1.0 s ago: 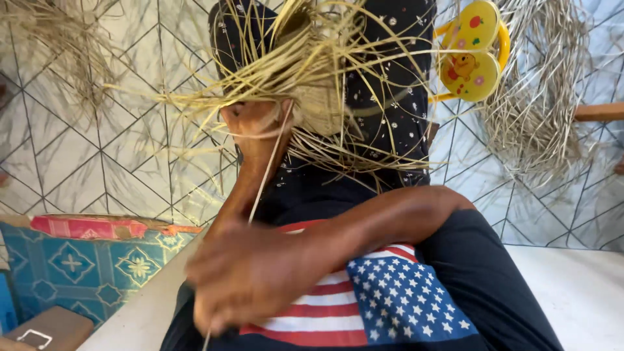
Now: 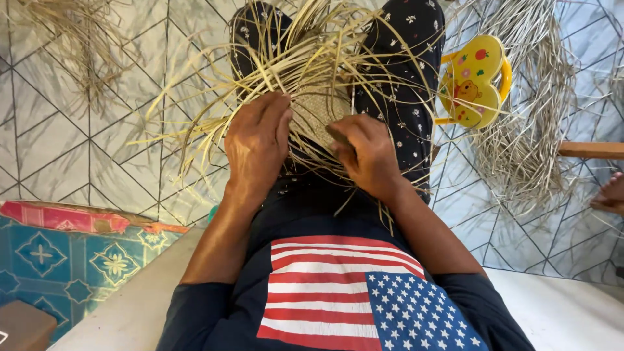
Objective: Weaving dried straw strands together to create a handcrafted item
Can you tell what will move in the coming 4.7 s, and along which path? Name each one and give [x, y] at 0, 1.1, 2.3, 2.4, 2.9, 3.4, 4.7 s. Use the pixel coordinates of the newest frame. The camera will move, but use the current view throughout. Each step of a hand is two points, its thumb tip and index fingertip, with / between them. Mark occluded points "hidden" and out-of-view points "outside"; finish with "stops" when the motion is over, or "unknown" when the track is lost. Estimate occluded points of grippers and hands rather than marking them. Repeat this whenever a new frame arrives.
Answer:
partly woven straw piece with loose strands: [315, 102] [300, 109] [289, 104] [290, 104] [291, 108] [285, 110] [293, 101]
left hand: [291, 107]/[289, 101] [264, 135]/[259, 130] [262, 136]/[261, 132] [265, 135]/[262, 131] [268, 136]/[266, 132] [266, 141]/[264, 134] [277, 135]/[269, 133]
right hand: [328, 142]/[330, 124] [304, 161]/[303, 133] [280, 127]/[280, 130] [279, 131]/[281, 134] [270, 146]/[285, 146] [279, 143]/[294, 142] [280, 142]/[287, 139]

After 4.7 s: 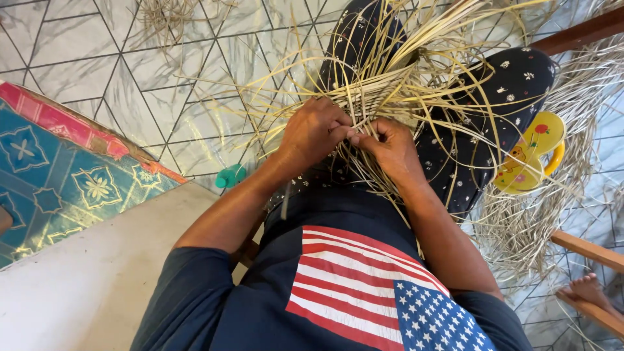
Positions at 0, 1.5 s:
partly woven straw piece with loose strands: [383, 105] [391, 119]
left hand: [351, 130]/[345, 126] [360, 129]/[363, 121]
right hand: [354, 139]/[361, 139] [551, 235]/[582, 216]

